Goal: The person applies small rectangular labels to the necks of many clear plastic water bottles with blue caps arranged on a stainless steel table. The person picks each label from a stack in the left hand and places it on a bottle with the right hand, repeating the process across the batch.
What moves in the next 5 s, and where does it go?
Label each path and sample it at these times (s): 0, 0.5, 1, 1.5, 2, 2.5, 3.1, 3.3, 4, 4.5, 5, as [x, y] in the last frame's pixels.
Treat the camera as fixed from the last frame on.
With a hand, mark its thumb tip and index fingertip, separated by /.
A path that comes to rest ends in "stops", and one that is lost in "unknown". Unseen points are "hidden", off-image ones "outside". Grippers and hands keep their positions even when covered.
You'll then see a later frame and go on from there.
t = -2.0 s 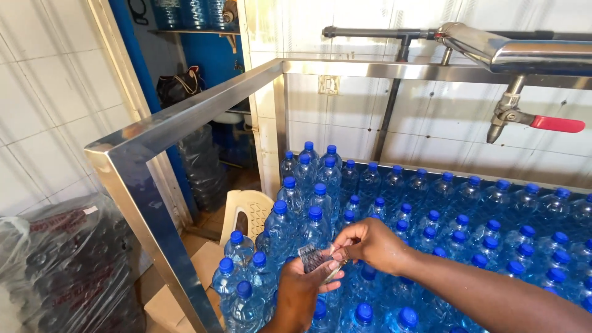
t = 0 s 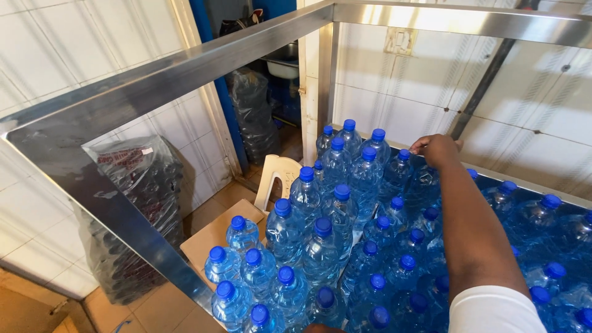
stack of small rectangular labels: hidden hidden outside outside outside outside [345, 310] [331, 304] [318, 302] [319, 296] [325, 287]
right hand: [416, 149]/[410, 151] [413, 144]/[409, 138] [410, 151]/[417, 123] outside outside outside [424, 282]/[409, 271] [386, 279]/[378, 267] [377, 278]/[379, 268] [376, 296]/[365, 280] [341, 288]/[349, 280]

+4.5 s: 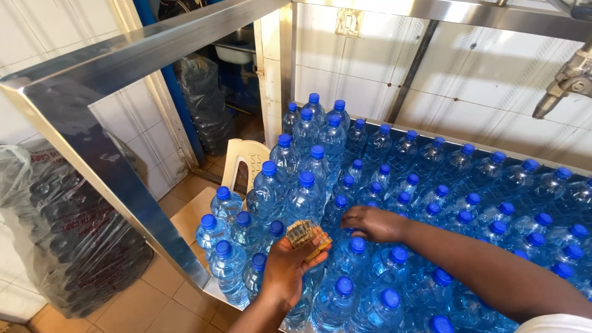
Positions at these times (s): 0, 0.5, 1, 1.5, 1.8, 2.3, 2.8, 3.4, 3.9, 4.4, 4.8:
stack of small rectangular labels: [307, 237] [312, 227] [314, 230] [307, 227] [308, 229] [310, 229] [306, 223] [310, 225] [310, 226] [309, 224] [306, 222]
left hand: [318, 239]/[320, 231] [323, 227]/[329, 221] [328, 227]/[333, 224] [318, 224]/[317, 224] [320, 226]/[320, 223] [309, 221]/[321, 220] [314, 222]/[319, 220] [320, 228]/[321, 222] [317, 224]/[319, 220] [312, 221]/[316, 218] [314, 220]/[318, 218]
right hand: [349, 238]/[339, 227] [325, 226]/[330, 220] [344, 233]/[338, 227] [350, 201]/[346, 196] [339, 202]/[340, 194] [338, 222]/[329, 196] [320, 225]/[323, 222] [350, 216]/[330, 214] [350, 177]/[345, 175] [343, 190]/[338, 171] [317, 226]/[318, 216]

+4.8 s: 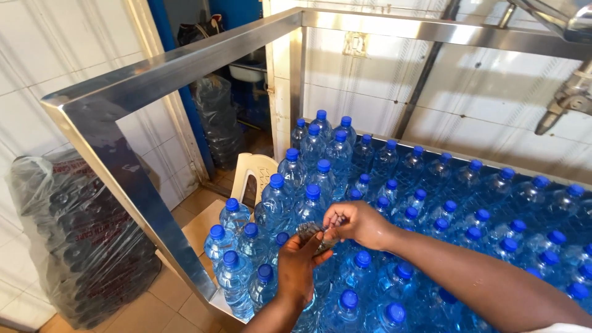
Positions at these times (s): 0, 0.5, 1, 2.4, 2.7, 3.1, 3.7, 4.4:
left hand: [320, 232]/[325, 230] [323, 237]/[324, 238] [320, 237]/[322, 236] [321, 237]/[323, 233] [323, 236]/[323, 234] [325, 238]/[325, 242] [323, 239]/[324, 235] [322, 237]/[324, 232]
right hand: [323, 238]/[325, 229] [335, 249]/[332, 248] [372, 172]/[366, 172] [358, 189]/[358, 174] [336, 220]/[335, 211] [328, 231]/[327, 226] [383, 221]/[376, 214] [369, 240]/[362, 211]

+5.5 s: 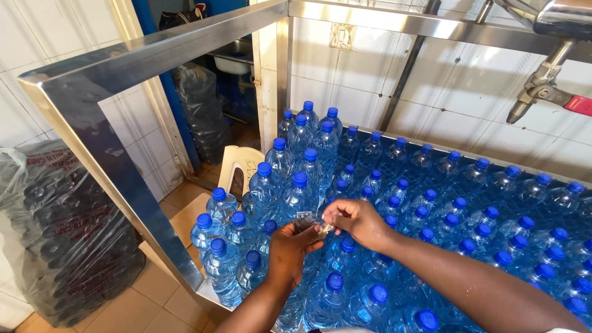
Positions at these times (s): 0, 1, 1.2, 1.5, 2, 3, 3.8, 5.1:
stack of small rectangular labels: [308, 226] [308, 226] [309, 224] [309, 224] [309, 227] hidden outside [370, 293]
small clear label: [327, 228] [375, 184] hidden hidden hidden hidden hidden hidden
right hand: [323, 218]/[323, 223] [375, 186]/[370, 179] [371, 190]/[367, 183] [370, 182]/[370, 182] [360, 206]/[362, 180] [431, 326]/[427, 329] outside [371, 231]/[366, 224]

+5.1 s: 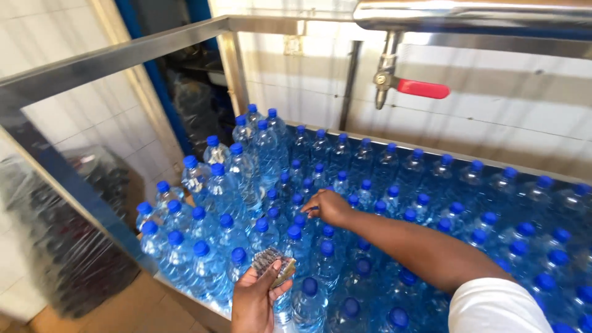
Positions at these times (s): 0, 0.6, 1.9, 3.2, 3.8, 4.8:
stack of small rectangular labels: [274, 265] [271, 263] [269, 246] stops
left hand: [276, 263]/[277, 258] [271, 257]/[276, 254] [271, 244]/[274, 241] [274, 245]/[280, 241] [274, 244]/[279, 245] [270, 247]/[271, 243]
right hand: [306, 218]/[302, 212] [305, 231]/[290, 216] [324, 200]/[318, 198] [282, 244]/[284, 244] [287, 247]/[284, 245] [328, 184]/[324, 177]

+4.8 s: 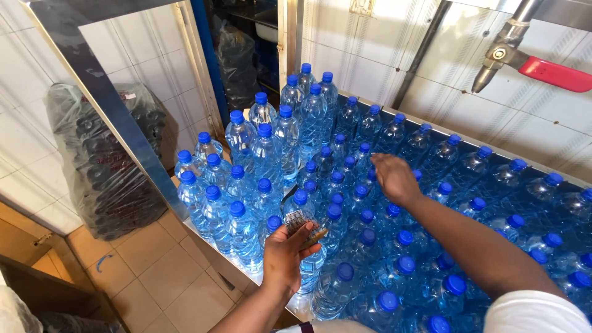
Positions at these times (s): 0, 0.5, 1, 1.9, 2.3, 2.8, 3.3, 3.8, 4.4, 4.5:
stack of small rectangular labels: [304, 228] [306, 225] [304, 225] [305, 227] [303, 228] [299, 224] [298, 222] [290, 224] stops
small clear label: hidden hidden hidden hidden hidden hidden hidden [304, 226] [348, 152] hidden
left hand: [309, 225]/[308, 221] [310, 224]/[311, 220] [313, 224]/[317, 219] [307, 223]/[315, 220] [305, 224]/[313, 220] [303, 220]/[305, 216] [307, 221]/[310, 220] [298, 220]/[301, 219] stops
right hand: [375, 168]/[371, 160] [367, 170]/[360, 149] [317, 217]/[315, 217] [391, 155]/[385, 155] [391, 149]/[393, 143] [359, 156]/[359, 155] [312, 219]/[313, 227] [311, 231]/[308, 228] [356, 150]/[349, 145] [371, 136]/[367, 133]

